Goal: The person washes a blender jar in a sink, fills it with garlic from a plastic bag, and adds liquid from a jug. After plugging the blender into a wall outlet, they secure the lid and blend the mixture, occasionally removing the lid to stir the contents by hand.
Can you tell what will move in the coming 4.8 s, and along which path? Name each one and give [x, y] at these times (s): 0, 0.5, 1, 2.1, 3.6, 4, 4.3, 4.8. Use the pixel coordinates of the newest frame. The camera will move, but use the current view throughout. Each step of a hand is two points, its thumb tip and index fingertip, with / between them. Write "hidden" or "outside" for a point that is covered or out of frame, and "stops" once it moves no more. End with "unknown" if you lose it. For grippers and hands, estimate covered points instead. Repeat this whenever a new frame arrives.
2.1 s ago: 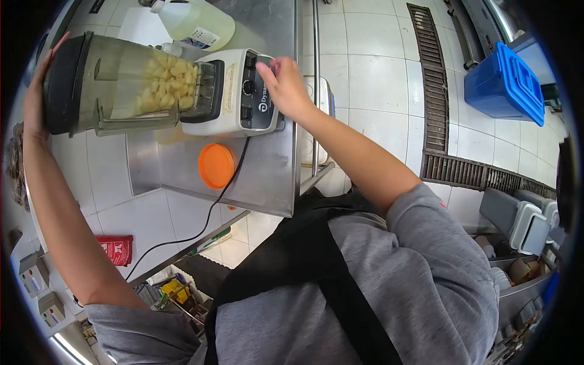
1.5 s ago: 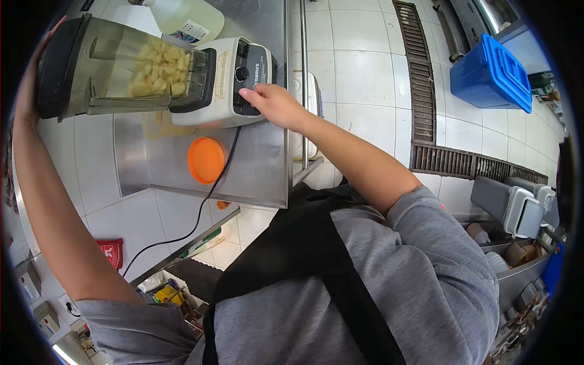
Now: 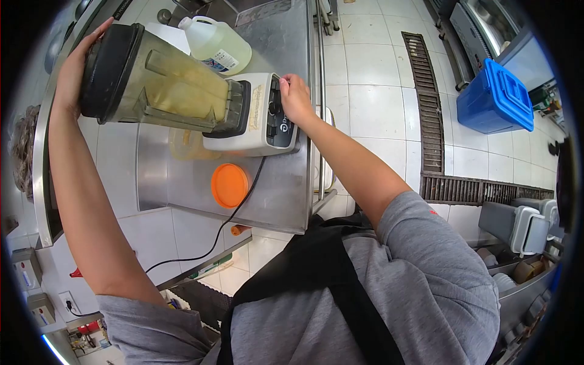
black blender lid: [106, 71] [106, 71] [106, 71] [108, 71] [62, 98] [75, 204] [126, 227] [122, 193]
left hand: [92, 34]/[112, 20] [93, 32]/[112, 18] [93, 28]/[108, 16] [87, 29]/[101, 16] [52, 120]/[70, 116] [80, 244]/[86, 202] [135, 261]/[133, 224] [129, 230]/[127, 188]
right hand: [281, 81]/[285, 78] [281, 80]/[286, 78] [281, 80]/[286, 78] [436, 222]/[440, 222] [74, 45]/[77, 55] [148, 99]/[152, 95] [139, 98]/[151, 101] [78, 85]/[91, 93]

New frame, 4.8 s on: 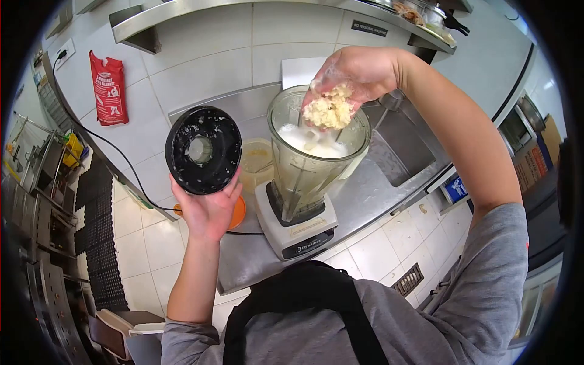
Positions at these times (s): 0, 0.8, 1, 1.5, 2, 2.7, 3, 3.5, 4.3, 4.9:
black blender lid: [203, 150] [206, 147] [202, 150] [204, 146] [208, 145] [205, 146] [201, 148] [205, 145] [203, 143] [206, 137]
left hand: [172, 174]/[208, 151] [173, 175]/[211, 147] [171, 180]/[207, 152] [171, 174]/[210, 148] [174, 171]/[214, 146] [172, 172]/[212, 148] [169, 174]/[209, 149] [171, 172]/[211, 147] [168, 169]/[211, 143] [163, 168]/[214, 136]
right hand: [319, 92]/[308, 108] [285, 161]/[294, 156] [299, 150]/[299, 154] [306, 113]/[303, 118] [317, 101]/[302, 119] [292, 164]/[293, 152] [304, 149]/[302, 147] [314, 117]/[304, 121] [301, 149]/[293, 141] [365, 97]/[361, 92]

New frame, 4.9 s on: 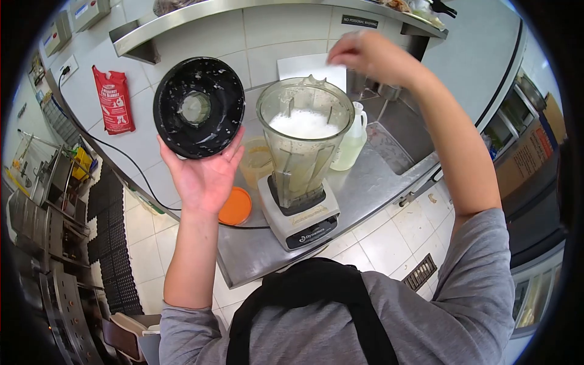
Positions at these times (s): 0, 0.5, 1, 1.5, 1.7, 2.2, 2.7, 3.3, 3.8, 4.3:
black blender lid: [199, 108] [297, 62] [323, 87] [332, 102] [331, 99] [331, 95] [334, 87] [289, 79] [337, 30] [383, 137]
clear blender jar: [303, 146] [303, 146] [303, 146] [303, 146] [303, 146] [303, 146] [303, 146] [310, 143] [360, 102] [381, 172]
left hand: [162, 135]/[207, 109] [293, 84]/[250, 60] [326, 118]/[284, 62] [354, 73]/[326, 57] [353, 72]/[326, 57] [354, 73]/[325, 55] [332, 46]/[306, 11] [291, 137]/[292, 149] [344, 99]/[347, 139] [378, 176]/[369, 178]
right hand: [338, 62]/[335, 60] [403, 161]/[406, 147] [404, 148]/[405, 147] [352, 216]/[352, 221] [333, 212]/[331, 224] [336, 211]/[335, 224] [352, 220]/[349, 233] [406, 233]/[404, 240] [422, 234]/[420, 241] [424, 218]/[424, 224]

